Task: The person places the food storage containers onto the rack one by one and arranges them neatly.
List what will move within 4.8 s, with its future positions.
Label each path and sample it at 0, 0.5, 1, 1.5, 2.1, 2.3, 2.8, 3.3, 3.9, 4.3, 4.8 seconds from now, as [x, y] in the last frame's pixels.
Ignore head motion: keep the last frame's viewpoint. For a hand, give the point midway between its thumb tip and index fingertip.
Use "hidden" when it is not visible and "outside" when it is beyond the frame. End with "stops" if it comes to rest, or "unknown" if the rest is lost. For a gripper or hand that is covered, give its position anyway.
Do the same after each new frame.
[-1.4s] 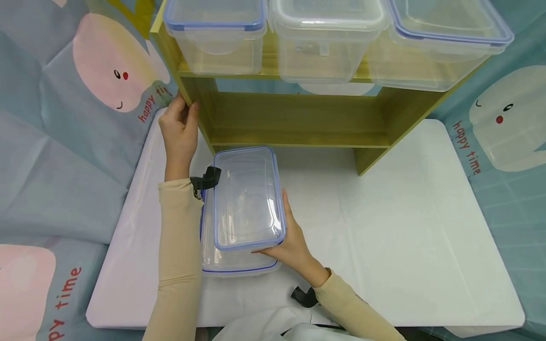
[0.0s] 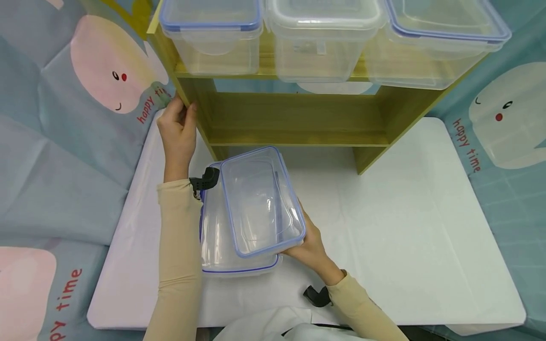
small clear container with light blue lid rim: [263, 203] [272, 197] [293, 159] [289, 144] [273, 128] [269, 125] [258, 115] [258, 114] [253, 111] stops
right hand: [280, 224] [289, 230] [308, 201] [304, 176] [287, 159] [283, 154] [269, 143] [273, 146] [272, 144] [284, 167] [285, 200]

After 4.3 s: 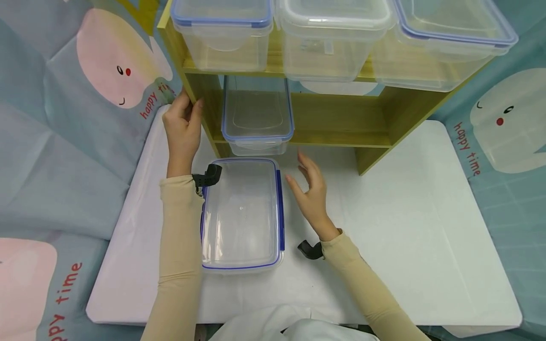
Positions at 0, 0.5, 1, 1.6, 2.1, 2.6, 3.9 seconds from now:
large clear container with dark blue clips: [242, 214] [242, 214] [242, 214] [241, 213] [248, 213] [264, 215] [266, 211]
right hand: [288, 166] [288, 198] [278, 225] [268, 254] [279, 246] [295, 245] [290, 241]

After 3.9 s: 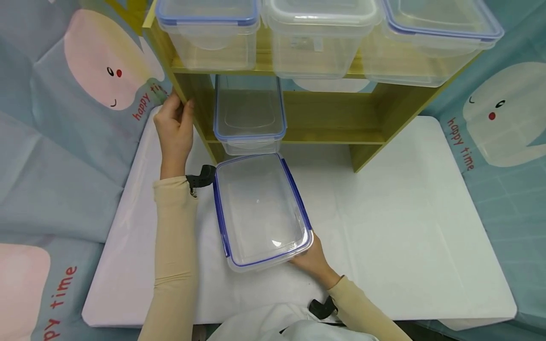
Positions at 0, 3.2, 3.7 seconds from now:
large clear container with dark blue clips: [260, 210] hidden [344, 127]

